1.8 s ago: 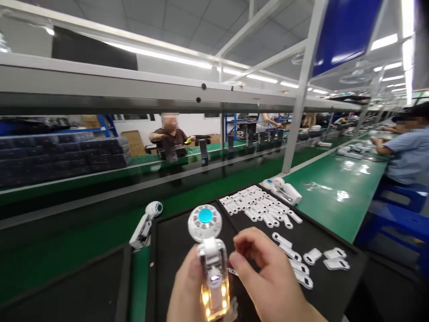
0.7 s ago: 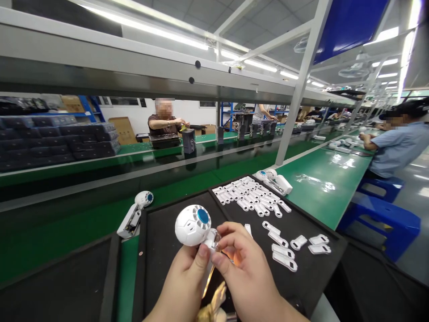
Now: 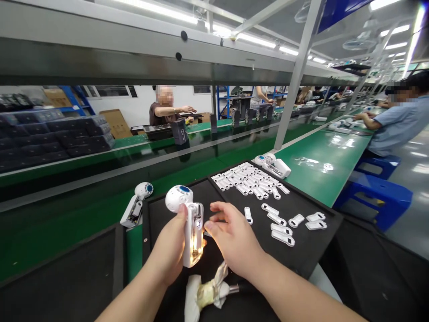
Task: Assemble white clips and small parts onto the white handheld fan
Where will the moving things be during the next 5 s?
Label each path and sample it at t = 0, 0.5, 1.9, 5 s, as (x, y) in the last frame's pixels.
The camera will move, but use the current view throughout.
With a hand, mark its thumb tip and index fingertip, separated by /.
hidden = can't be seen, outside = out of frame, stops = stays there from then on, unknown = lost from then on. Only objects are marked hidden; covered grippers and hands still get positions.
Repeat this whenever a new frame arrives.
white handheld fan with blue center: (189, 221) (198, 232) (212, 270) hidden
left hand: (193, 203)/(201, 220) (210, 223)/(213, 228) (215, 292)/(225, 257) unknown
right hand: (209, 224)/(208, 212) (214, 248)/(206, 236) (237, 304)/(206, 251) (257, 254)/(256, 265)

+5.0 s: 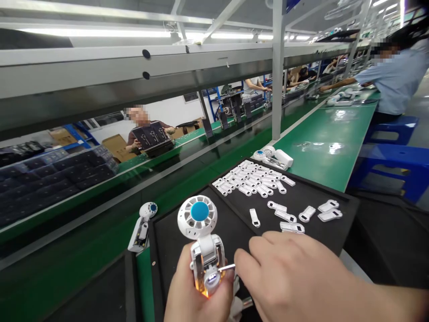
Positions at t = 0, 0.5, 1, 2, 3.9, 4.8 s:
white handheld fan with blue center: hidden (217, 246) (219, 247) (222, 248) (219, 253) (230, 258)
thin metal pry tool: (229, 267) (233, 265) (238, 273) (233, 271) (241, 274) hidden
right hand: (259, 270)/(258, 284) (260, 283)/(256, 284) (250, 276)/(263, 288) (249, 280)/(252, 291) (283, 289)/(269, 297) (250, 286)/(263, 305)

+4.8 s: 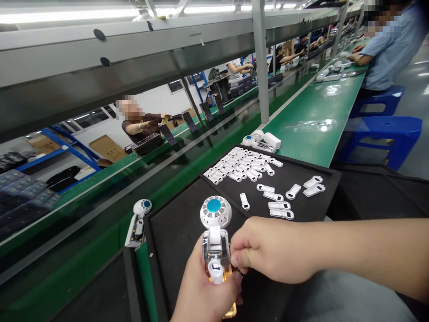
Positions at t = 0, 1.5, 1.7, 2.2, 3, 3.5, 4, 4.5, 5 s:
white handheld fan with blue center: (216, 243) (228, 247) (223, 243) (217, 234) (210, 233) (206, 232) (199, 235) (191, 238) (192, 241)
thin metal pry tool: hidden hidden hidden hidden hidden hidden (219, 213) (216, 225) (211, 245)
left hand: (242, 269)/(228, 255) (240, 291)/(243, 261) (236, 277)/(236, 259) (234, 266)/(229, 242) (227, 254)/(220, 241) (223, 252)/(216, 235) unknown
right hand: (233, 265)/(245, 280) (257, 248)/(251, 249) (245, 239)/(242, 241) (241, 233)/(237, 237) (244, 235)/(233, 239) (243, 237)/(228, 238) (231, 215)/(234, 220) (206, 236)/(206, 211) (206, 248)/(208, 225)

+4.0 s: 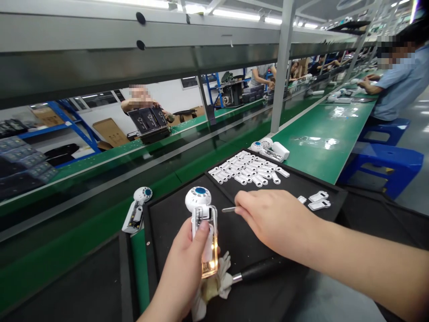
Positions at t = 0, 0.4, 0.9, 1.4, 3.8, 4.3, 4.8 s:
white handheld fan with blue center: (207, 228) (201, 229) (203, 232) (196, 231) hidden hidden (181, 285)
thin metal pry tool: (231, 209) (231, 220) (231, 238) hidden hidden (231, 243) (240, 243)
right hand: (240, 214)/(242, 219) (217, 229)/(215, 206) (216, 241)/(218, 219) (211, 256)/(219, 248) unknown

